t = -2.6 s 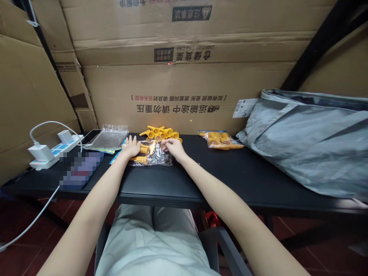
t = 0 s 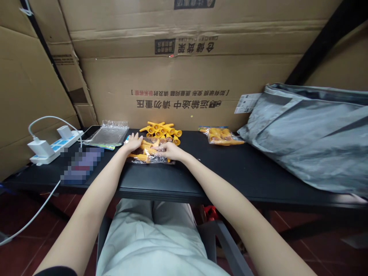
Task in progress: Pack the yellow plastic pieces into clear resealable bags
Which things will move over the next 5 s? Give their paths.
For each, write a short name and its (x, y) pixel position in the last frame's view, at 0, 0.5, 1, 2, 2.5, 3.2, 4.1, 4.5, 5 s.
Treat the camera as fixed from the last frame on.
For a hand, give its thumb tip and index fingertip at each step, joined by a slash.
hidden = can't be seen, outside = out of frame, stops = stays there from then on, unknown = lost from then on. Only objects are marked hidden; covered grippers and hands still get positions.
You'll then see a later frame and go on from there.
yellow plastic piece: (161, 153) (156, 155) (152, 157) hidden hidden hidden hidden hidden hidden
yellow plastic piece: hidden hidden hidden (176, 141) (181, 137) (184, 124) (161, 149) (155, 151) (153, 150)
right hand: (155, 155)/(153, 152) (159, 151)/(151, 150) (160, 156)/(159, 156) (177, 145)/(172, 139) (181, 140)/(178, 137) (180, 127)/(185, 119) (160, 153)/(158, 150) (159, 154)/(153, 150) (155, 152)/(154, 148)

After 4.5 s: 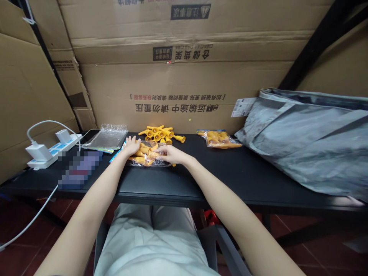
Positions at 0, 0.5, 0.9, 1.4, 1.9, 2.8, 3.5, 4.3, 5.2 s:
left hand: (139, 139)/(134, 136) (140, 139)/(134, 135) (145, 137)/(140, 128) (148, 141)/(144, 130) (156, 148)/(152, 150) (158, 149)/(156, 151) (152, 147)/(153, 149) (156, 146)/(154, 148) (141, 132)/(144, 133)
right hand: (157, 158)/(152, 154) (153, 156)/(152, 151) (154, 156)/(149, 152) (159, 159)/(160, 157) (155, 157)/(159, 160) (153, 153)/(152, 157) (155, 152)/(161, 156) (151, 155)/(155, 160) (149, 153)/(156, 159)

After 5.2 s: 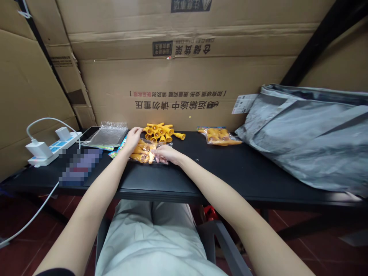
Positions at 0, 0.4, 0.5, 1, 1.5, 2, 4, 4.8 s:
clear resealable bag with colorful header: (143, 153) (141, 152) (141, 152) (142, 152) (142, 152) (142, 152) (147, 155) (157, 158)
left hand: (141, 129)/(143, 130) (128, 132)/(129, 132) (128, 132)/(129, 133) (133, 134)/(130, 131) (134, 134)/(134, 135) (133, 133)/(135, 136) (141, 133)/(141, 138) (156, 144)/(152, 151)
right hand: (148, 151)/(156, 156) (150, 149)/(158, 154) (150, 148)/(157, 154) (149, 151)/(155, 160) (151, 150)/(157, 156) (149, 150)/(153, 157) (159, 138)/(162, 144) (170, 125)/(168, 129)

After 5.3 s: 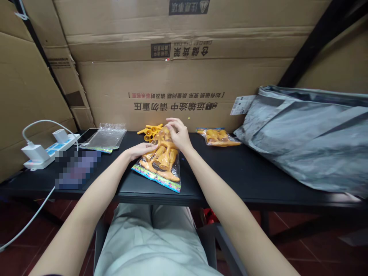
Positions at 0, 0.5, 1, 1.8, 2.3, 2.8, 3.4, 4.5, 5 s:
clear resealable bag with colorful header: (160, 161) (158, 157) (157, 159) (156, 154) (156, 156) (157, 158) (155, 159) (156, 165) (162, 145)
left hand: (159, 146)/(161, 151) (149, 131)/(162, 143) (155, 138)/(160, 143) (148, 134)/(148, 136) (145, 135)/(144, 136) (142, 142)/(141, 141) (137, 144)/(141, 145) (147, 140)/(150, 144) (133, 132)/(138, 134)
right hand: (167, 124)/(165, 127) (158, 122)/(156, 125) (167, 128)/(169, 128) (169, 135)/(170, 137) (169, 138)/(167, 138) (171, 143)/(171, 141) (170, 143)/(170, 147) (161, 149)/(160, 151) (173, 135)/(173, 132)

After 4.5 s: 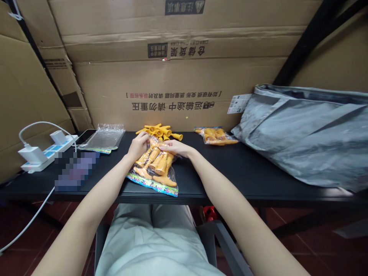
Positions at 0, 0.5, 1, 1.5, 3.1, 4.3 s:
clear resealable bag with colorful header: (155, 165) (160, 145) (207, 124) (217, 120) (213, 130) (214, 130)
clear packet of yellow pieces: (216, 136) (216, 136) (216, 136) (225, 132) (220, 136) (222, 137)
left hand: (145, 140)/(148, 144) (131, 133)/(137, 134) (133, 134)/(138, 135) (136, 135)/(140, 136) (138, 136)/(143, 137) (138, 137)/(143, 138)
right hand: (159, 149)/(159, 150) (171, 134)/(171, 132) (219, 123)/(220, 125) (235, 125)/(237, 125) (223, 131)/(238, 130) (208, 136)/(214, 129)

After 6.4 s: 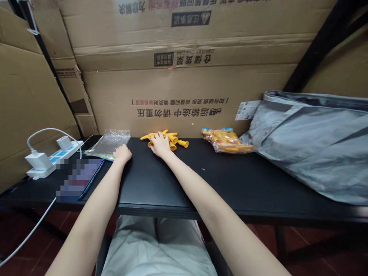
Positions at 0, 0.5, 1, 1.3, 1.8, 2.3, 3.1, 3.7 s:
empty clear resealable bag: (109, 143) (115, 145) (111, 145) (116, 138) (139, 144) (132, 145) (128, 146) (124, 146)
small bunch of yellow plastic pieces: hidden hidden hidden hidden hidden (162, 136) (159, 134) (158, 151)
pile of yellow plastic pieces: (164, 141) (171, 141) (177, 142) (178, 142) (180, 142) stops
left hand: (129, 151)/(126, 148) (126, 150)/(128, 148) (121, 149)/(124, 147) (123, 140)/(126, 139) (138, 151)/(143, 153) (131, 151)/(134, 152) (137, 148)/(133, 146) (136, 152)/(138, 150)
right hand: (152, 145)/(150, 139) (155, 145)/(154, 139) (163, 145)/(163, 142) (166, 145)/(166, 142) (168, 146)/(166, 142) (167, 138)/(168, 133) (169, 136)/(167, 130) (166, 152)/(163, 146)

